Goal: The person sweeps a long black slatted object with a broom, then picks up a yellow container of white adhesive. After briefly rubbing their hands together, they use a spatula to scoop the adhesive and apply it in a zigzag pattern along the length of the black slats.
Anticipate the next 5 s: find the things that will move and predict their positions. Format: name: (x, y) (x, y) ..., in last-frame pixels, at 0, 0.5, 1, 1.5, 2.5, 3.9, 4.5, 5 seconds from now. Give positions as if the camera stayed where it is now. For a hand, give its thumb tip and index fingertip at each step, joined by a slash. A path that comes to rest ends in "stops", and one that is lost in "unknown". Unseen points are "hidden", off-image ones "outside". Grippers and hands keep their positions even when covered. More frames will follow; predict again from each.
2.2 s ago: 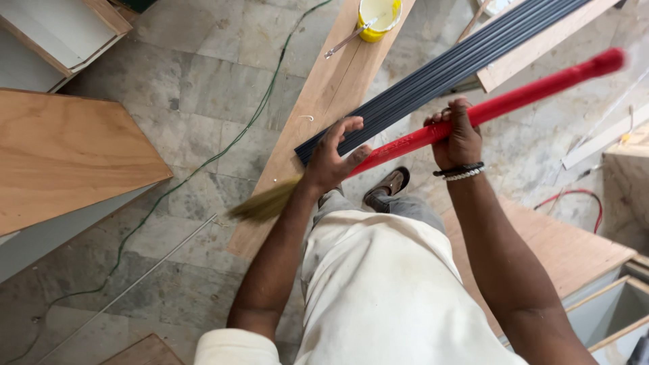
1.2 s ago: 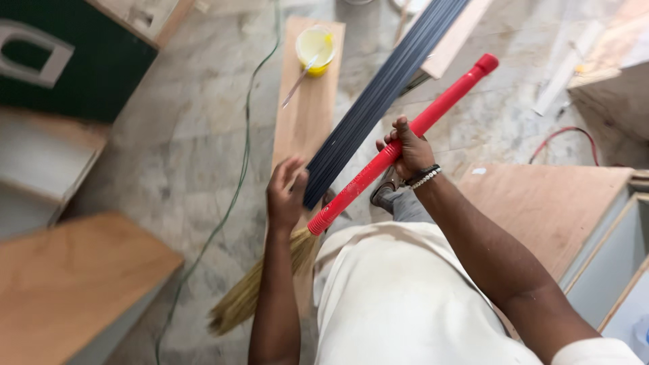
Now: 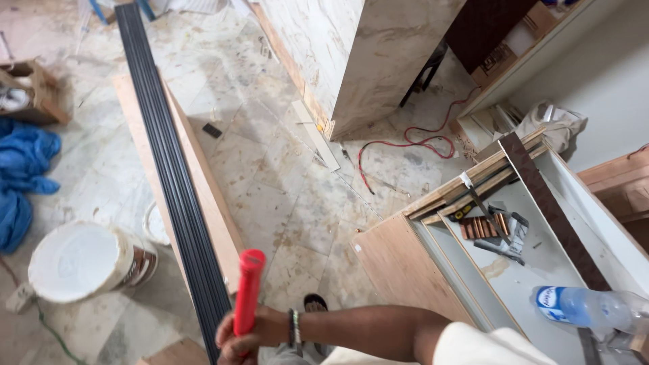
grass broom with red handle: (243, 324) (230, 245) (200, 217) (180, 146) (140, 57) (138, 27) outside outside
left hand: (259, 332)/(241, 313) (229, 301)/(223, 293) (196, 320)/(191, 316) (199, 291)/(195, 292) (175, 187)/(181, 190) (115, 62)/(120, 73) (129, 38)/(131, 42) outside
right hand: (225, 348)/(224, 341) (222, 249)/(220, 241) (193, 222)/(194, 218) (181, 161)/(180, 149) (151, 77)/(150, 65) (129, 5)/(133, 14) outside outside

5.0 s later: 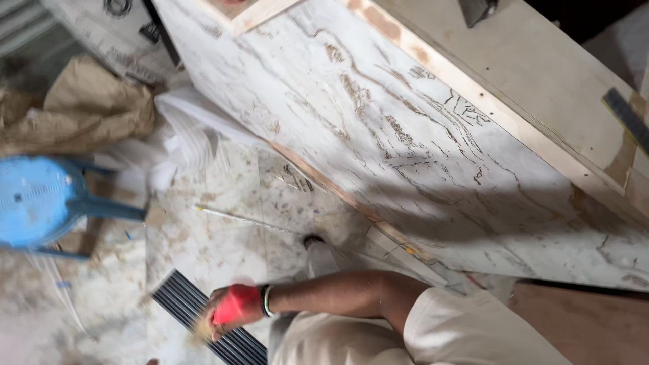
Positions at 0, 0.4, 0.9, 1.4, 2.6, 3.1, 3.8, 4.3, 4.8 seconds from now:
grass broom with red handle: (225, 312) (196, 228) (106, 214) outside outside outside (67, 354) outside outside
left hand: (202, 313)/(206, 306) (192, 300)/(189, 294) outside outside (247, 333)/(250, 328) (291, 358)/(290, 353) (271, 311)/(272, 305) (299, 331)/(301, 330) (385, 312)/(383, 310)
right hand: (210, 343)/(205, 329) (174, 245)/(176, 239) (93, 222)/(96, 216) outside outside outside (142, 364)/outside outside outside

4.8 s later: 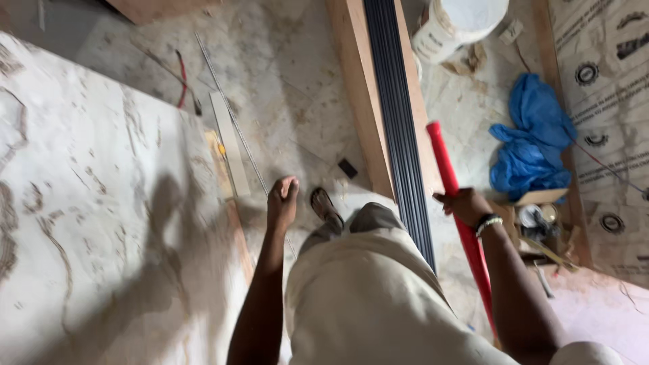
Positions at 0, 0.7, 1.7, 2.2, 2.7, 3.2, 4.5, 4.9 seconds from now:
grass broom with red handle: (474, 253) outside (428, 15) outside outside outside outside outside
left hand: (295, 182)/(295, 178) (293, 132)/(290, 132) outside outside outside outside outside outside
right hand: (435, 196)/(447, 210) outside/(448, 0) outside outside outside outside outside outside

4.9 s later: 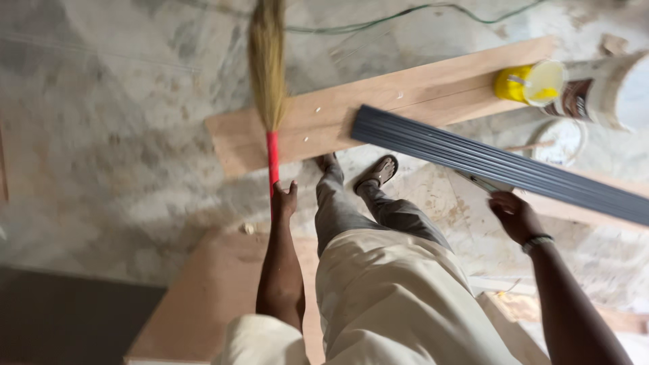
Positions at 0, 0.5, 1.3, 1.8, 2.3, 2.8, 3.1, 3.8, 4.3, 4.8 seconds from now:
grass broom with red handle: (272, 134) (300, 135) (342, 144) hidden hidden hidden hidden hidden hidden hidden
yellow adhesive container: (529, 84) (529, 84) (511, 84) (536, 208) (551, 281) (606, 344) (642, 356) outside outside outside
long thin spatula stick: (523, 89) (523, 89) (523, 89) (508, 247) (539, 319) outside outside outside outside outside
left hand: (295, 177)/(276, 176) (328, 127)/(320, 123) (375, 164)/(363, 154) (492, 203)/(522, 170) (566, 310)/(599, 276) outside outside outside outside outside
right hand: (488, 206)/(489, 197) (459, 156)/(451, 155) (478, 94)/(464, 98) (504, 209)/(492, 212) (521, 277)/(514, 274) (558, 336)/(553, 332) (588, 350)/(581, 345) (641, 329)/(632, 324) outside outside

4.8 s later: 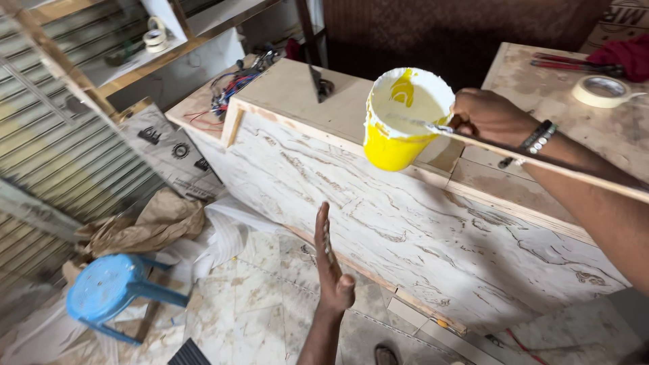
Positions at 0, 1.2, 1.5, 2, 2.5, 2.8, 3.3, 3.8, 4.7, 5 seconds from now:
yellow adhesive container: (406, 117) (429, 111) (423, 112) (417, 113) (414, 110) (409, 111) (405, 110) (405, 110) (407, 103) (406, 101)
long thin spatula stick: (532, 160) (513, 153) (472, 166) (515, 130) (510, 130) (515, 132) (522, 128) (523, 128) (523, 118) (528, 117)
left hand: (348, 278)/(320, 211) (446, 142)/(409, 68) (444, 142)/(410, 72) (453, 142)/(420, 71) (441, 152)/(412, 87) (432, 166)/(408, 102) (418, 166)/(406, 104) (393, 141)/(397, 106) (430, 165)/(416, 82) (443, 168)/(436, 88)
right hand: (449, 110)/(446, 119) (409, 141)/(421, 109) (396, 143)/(412, 115) (402, 146)/(413, 126) (394, 139)/(422, 115) (391, 138)/(429, 114) (388, 138)/(429, 109) (392, 139)/(422, 111) (386, 134)/(426, 103) (391, 140)/(424, 110)

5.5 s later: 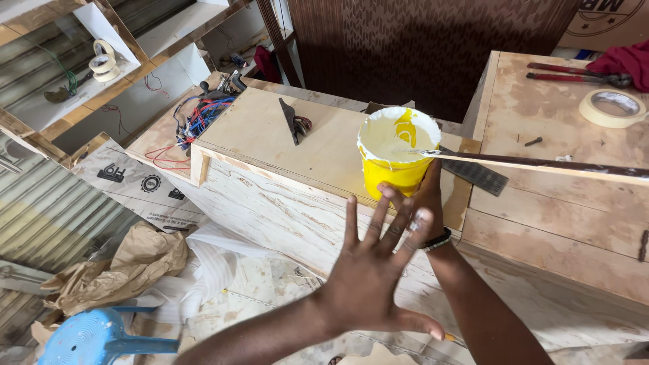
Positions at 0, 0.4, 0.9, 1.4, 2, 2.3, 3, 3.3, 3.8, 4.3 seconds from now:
yellow adhesive container: (398, 152) (403, 151) (402, 148) (411, 146) (399, 149) stops
long thin spatula stick: (537, 165) (519, 155) (536, 156) (537, 165) (530, 164) (525, 157) (531, 171) (527, 172) (527, 169) (537, 169)
left hand: (435, 328)/(414, 203) (265, 231)/(320, 144) (395, 196)/(338, 118) (442, 191)/(393, 105) (426, 259)/(400, 172) (370, 274)/(387, 184) (372, 208)/(390, 148) (339, 225)/(384, 174) (380, 250)/(353, 157) (429, 240)/(430, 149)

